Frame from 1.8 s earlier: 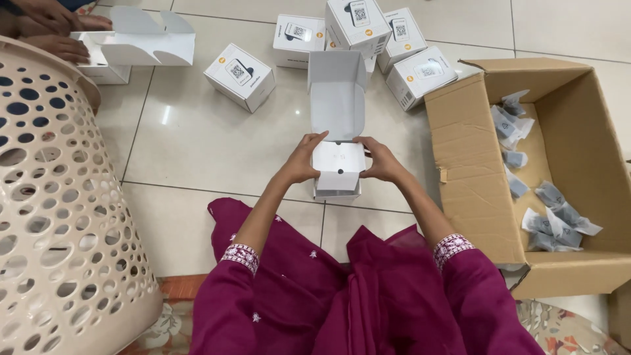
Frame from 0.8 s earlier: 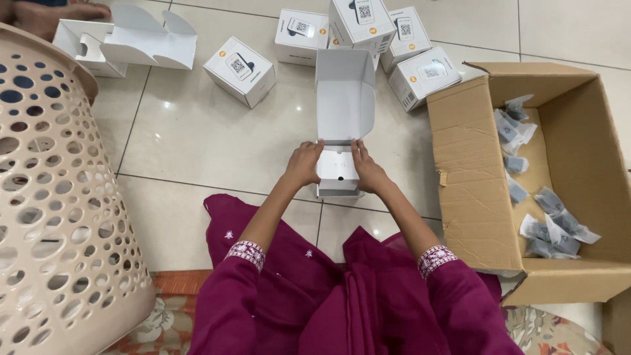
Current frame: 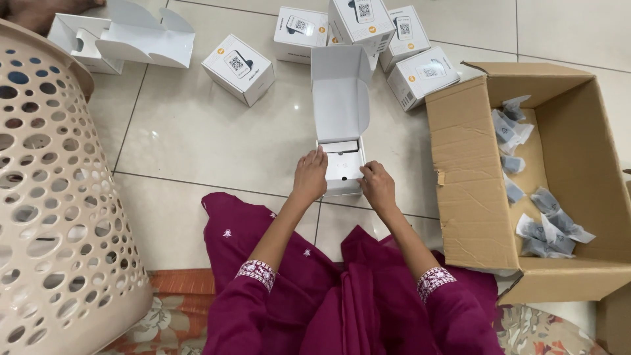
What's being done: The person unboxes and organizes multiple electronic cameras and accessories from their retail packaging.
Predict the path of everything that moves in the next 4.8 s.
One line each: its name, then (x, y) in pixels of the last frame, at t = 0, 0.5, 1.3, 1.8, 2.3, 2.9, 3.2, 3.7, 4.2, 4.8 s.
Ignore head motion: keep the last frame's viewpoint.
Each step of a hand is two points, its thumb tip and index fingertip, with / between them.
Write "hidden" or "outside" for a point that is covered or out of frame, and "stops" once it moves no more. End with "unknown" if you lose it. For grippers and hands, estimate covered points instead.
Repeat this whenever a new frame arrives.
white retail box with QR code print: (341, 168) (344, 167) (348, 173) (348, 168) (346, 166) (356, 170) (348, 168) (344, 167) (350, 171) (352, 168)
left hand: (319, 176)/(323, 151) (329, 188)/(314, 162) (326, 196)/(322, 160) (335, 189)/(337, 158) (333, 105)/(304, 78) (331, 169)/(331, 153) (326, 163)/(323, 154) (329, 160)/(327, 148) (322, 188)/(300, 143) (331, 197)/(327, 171)
right hand: (359, 181)/(361, 170) (350, 187)/(356, 162) (351, 175)/(349, 164) (354, 180)/(356, 159) (374, 112)/(378, 106) (373, 170)/(378, 175) (371, 170)/(376, 168) (364, 177)/(372, 170) (357, 204)/(408, 166) (370, 197)/(371, 175)

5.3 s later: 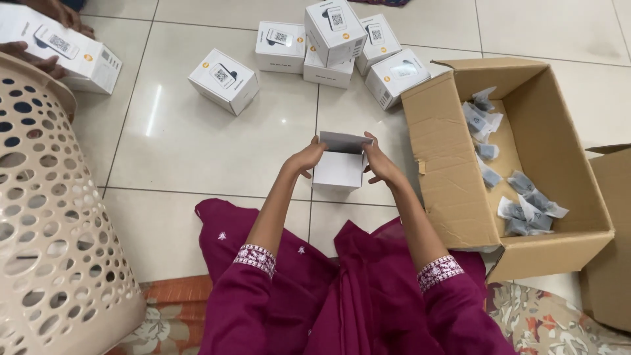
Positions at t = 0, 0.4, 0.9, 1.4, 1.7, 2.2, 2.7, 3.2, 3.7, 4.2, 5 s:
white retail box with QR code print: (340, 163) (341, 162) (340, 167) (337, 161) (409, 155) (583, 327) (599, 338) hidden hidden hidden hidden
bunch of plastic-wrapped adapters: (482, 131) (482, 131) (482, 131) (482, 131) (482, 131) (482, 131) (482, 131) (468, 141) (471, 141) (396, 155) (356, 177)
bunch of plastic-wrapped adapters: (528, 207) (528, 207) (528, 207) (528, 207) (528, 207) (528, 207) (528, 207) (528, 207) (528, 207) (528, 207) (487, 198)
left hand: (325, 146)/(318, 137) (325, 157)/(321, 133) (323, 187)/(324, 143) (327, 163)/(314, 147) (389, 165)/(376, 142) (558, 326)/(591, 305) (440, 201)/(433, 198) (440, 153)/(443, 136) (448, 162)/(445, 133) (374, 180)/(371, 143) (411, 224)/(425, 208)
right hand: (365, 144)/(366, 134) (361, 149)/(363, 139) (375, 143)/(357, 142) (352, 158)/(360, 146) (446, 180)/(437, 181) (607, 344)/outside (446, 190)/(445, 171) (459, 167)/(470, 150) (459, 160)/(464, 137) (390, 180)/(393, 152) (454, 207)/(438, 185)

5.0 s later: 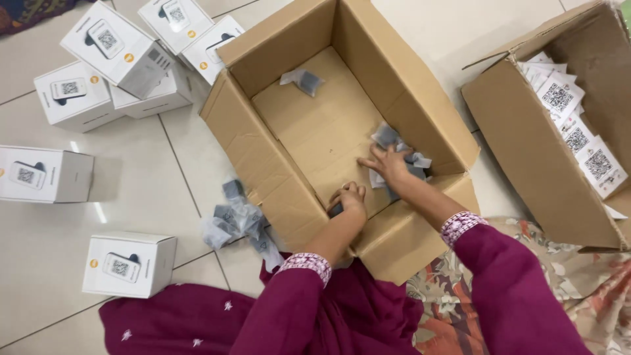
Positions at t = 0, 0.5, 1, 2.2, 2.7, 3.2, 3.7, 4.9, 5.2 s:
cardboard carton with a few wrapped adapters: (340, 133) (340, 133) (340, 133) (340, 133) (340, 133) (340, 133) (377, 56) hidden hidden
bunch of plastic-wrapped adapters: (237, 223) (237, 223) (237, 223) (252, 202) (250, 218) (361, 155) (392, 111) hidden hidden
left hand: (345, 215)/(354, 186) (361, 217)/(356, 209) (370, 201)/(370, 194) (257, 230)/(222, 179) (256, 232)/(256, 197) (361, 161)/(333, 111) (333, 105)/(314, 87) (313, 154)/(301, 129) (306, 161)/(293, 138)
right hand: (383, 172)/(354, 157) (401, 195)/(371, 163) (395, 188)/(367, 161) (280, 246)/(266, 193) (267, 240)/(247, 205) (361, 192)/(370, 136) (367, 168)/(368, 153) (345, 148)/(337, 114) (343, 145)/(340, 108)

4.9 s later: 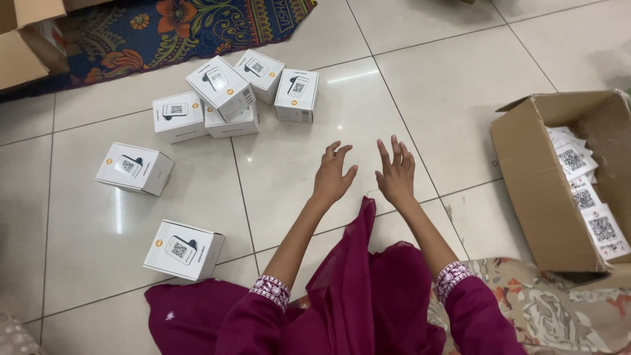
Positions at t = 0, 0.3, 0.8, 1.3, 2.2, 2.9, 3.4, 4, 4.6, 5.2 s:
cardboard carton full of cables and adapters: hidden hidden (369, 66) (414, 136) (438, 151) stops
white retail box with QR code print: (296, 96) (296, 96) (296, 96) (296, 96) (274, 205) (290, 209) (266, 209) (265, 214) (264, 223) (272, 216)
left hand: (356, 166)/(350, 145) (347, 173)/(340, 152) (344, 129)/(328, 97) (404, 213)/(389, 185) (270, 205)/(254, 197) (284, 209)/(280, 207) (259, 207)/(257, 210) (260, 220)/(252, 211) (272, 236)/(272, 227) (257, 233)/(254, 218)
right hand: (377, 172)/(380, 140) (377, 168)/(386, 134) (369, 127)/(385, 92) (443, 219)/(458, 208) (295, 225)/(305, 198) (310, 206)/(325, 194) (291, 237)/(274, 210) (277, 218)/(278, 213) (283, 127)/(283, 111) (281, 226)/(272, 194)

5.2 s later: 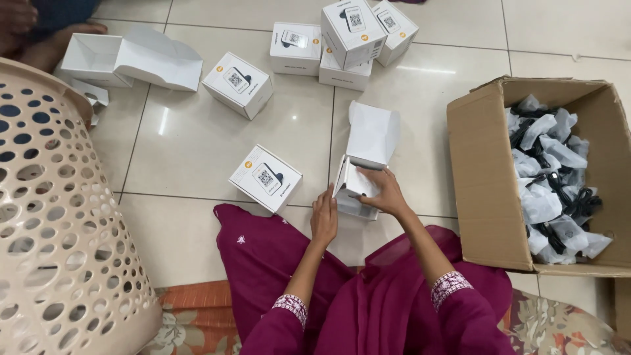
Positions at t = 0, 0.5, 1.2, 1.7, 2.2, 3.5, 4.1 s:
white cardboard insert: (359, 180) (426, 169) (433, 177) stops
plastic-wrapped power adapter: hidden hidden hidden hidden (539, 116) (392, 218) (380, 217)
coiled black cable: hidden hidden hidden (522, 177) (554, 160) (374, 207) (362, 205)
left hand: (334, 198)/(331, 184) (339, 203)/(326, 184) (486, 157)/(497, 144) (485, 140)/(487, 130) (532, 126)/(530, 114) (394, 235)/(393, 215) (357, 221)/(358, 201)
right hand: (359, 199)/(359, 166) (417, 176)/(440, 159) (523, 172)/(521, 167) (526, 184)/(532, 183) (562, 173)/(558, 170) (386, 207)/(388, 205) (381, 230)/(385, 207)

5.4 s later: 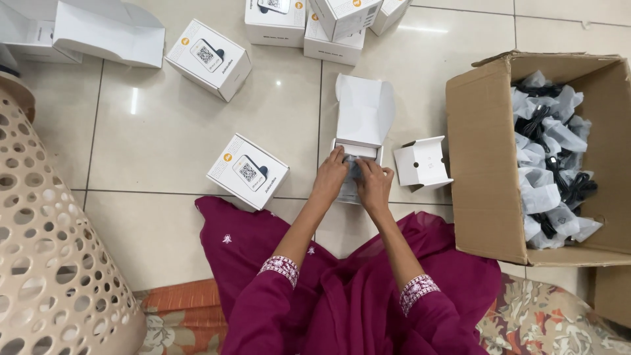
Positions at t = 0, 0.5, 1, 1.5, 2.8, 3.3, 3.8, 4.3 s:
white cardboard insert: (422, 164) (422, 164) (430, 160) (419, 169) (353, 169) (356, 175) (352, 167) (350, 168)
left hand: (342, 170)/(343, 168) (339, 171)/(341, 168) (343, 166)/(351, 154) (381, 160)/(409, 139) (327, 172)/(335, 142) (340, 186)/(337, 153) (349, 199)/(343, 143) (343, 189)/(345, 139)
right hand: (356, 181)/(357, 161) (356, 175)/(358, 167) (405, 170)/(428, 155) (425, 194)/(454, 160) (375, 186)/(379, 133) (382, 184)/(376, 138) (372, 172)/(373, 129) (366, 186)/(367, 140)

